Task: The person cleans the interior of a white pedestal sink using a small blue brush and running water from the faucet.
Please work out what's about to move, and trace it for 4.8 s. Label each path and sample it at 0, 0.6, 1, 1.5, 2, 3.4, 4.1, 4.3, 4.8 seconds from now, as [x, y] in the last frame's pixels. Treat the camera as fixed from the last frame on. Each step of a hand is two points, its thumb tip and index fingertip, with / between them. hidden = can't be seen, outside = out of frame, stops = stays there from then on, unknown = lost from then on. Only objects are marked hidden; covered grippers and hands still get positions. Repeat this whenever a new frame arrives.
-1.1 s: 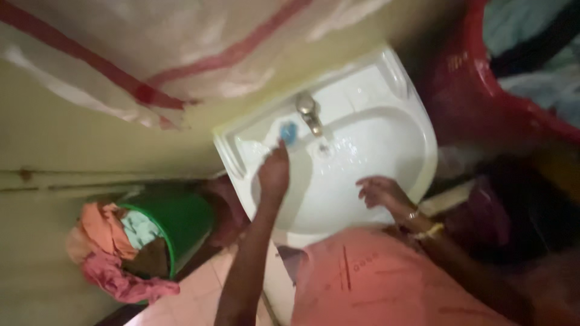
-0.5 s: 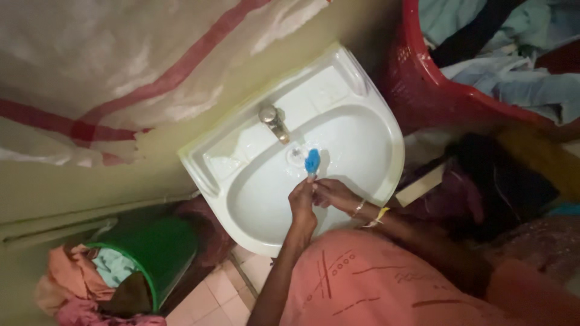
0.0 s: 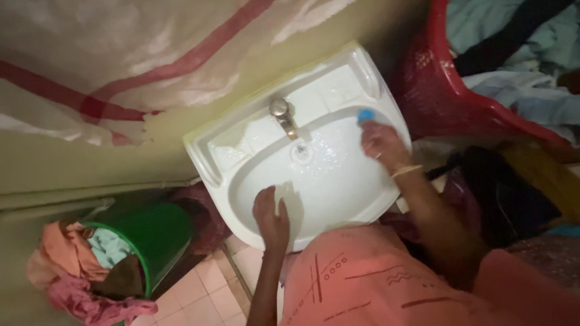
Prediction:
small blue scrub brush: [366, 118] [345, 114] [331, 122] [362, 117] [271, 219] [336, 198] [364, 118] [339, 192] [349, 154]
left hand: [283, 201]/[273, 188] [250, 217]/[235, 207] [249, 225]/[226, 214] [234, 236]/[213, 226] [230, 235]/[210, 223] [228, 231]/[214, 218] [232, 219]/[217, 209] [232, 219]/[215, 209] [237, 215]/[219, 206]
right hand: [365, 132]/[359, 130] [350, 126]/[347, 122] [316, 126]/[322, 128] [342, 114]/[345, 120] [286, 225]/[294, 224] [343, 199]/[342, 200] [371, 135]/[363, 130] [364, 158]/[357, 153] [363, 157]/[355, 154]

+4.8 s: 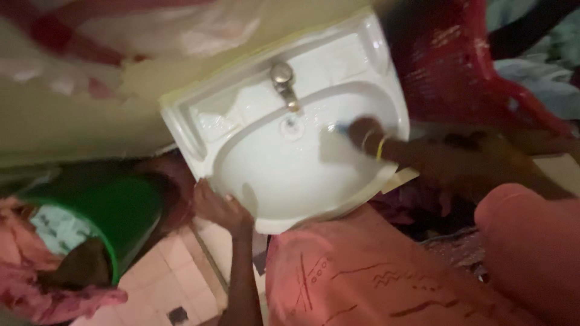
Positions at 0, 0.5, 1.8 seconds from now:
small blue scrub brush: [340, 129] [280, 203] [321, 128]
right hand: [354, 133]/[346, 130] [305, 200]/[306, 199] [334, 133]/[336, 136]

